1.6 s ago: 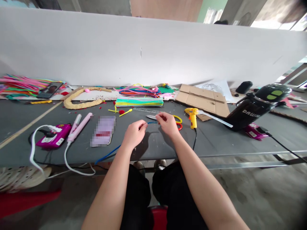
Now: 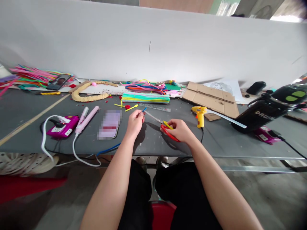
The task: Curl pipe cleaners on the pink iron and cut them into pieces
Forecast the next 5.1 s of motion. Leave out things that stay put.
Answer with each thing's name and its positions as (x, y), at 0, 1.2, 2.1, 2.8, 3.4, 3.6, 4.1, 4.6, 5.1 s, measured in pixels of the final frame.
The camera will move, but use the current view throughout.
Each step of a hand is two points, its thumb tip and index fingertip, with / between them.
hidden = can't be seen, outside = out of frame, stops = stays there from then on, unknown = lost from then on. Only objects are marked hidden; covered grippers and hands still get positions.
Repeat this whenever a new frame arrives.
right hand: (162, 129)/(167, 129) (159, 128)/(168, 132) stops

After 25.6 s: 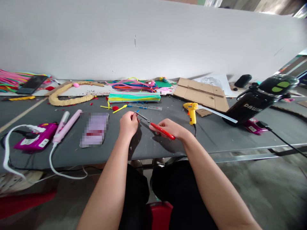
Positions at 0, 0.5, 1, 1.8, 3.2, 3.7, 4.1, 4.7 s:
left hand: (136, 114)/(139, 120) (134, 116)/(136, 120) (132, 116)/(135, 118) (135, 116)/(137, 119) (135, 116)/(137, 120) (135, 115)/(137, 120) (134, 116)/(137, 120) (130, 114)/(132, 115)

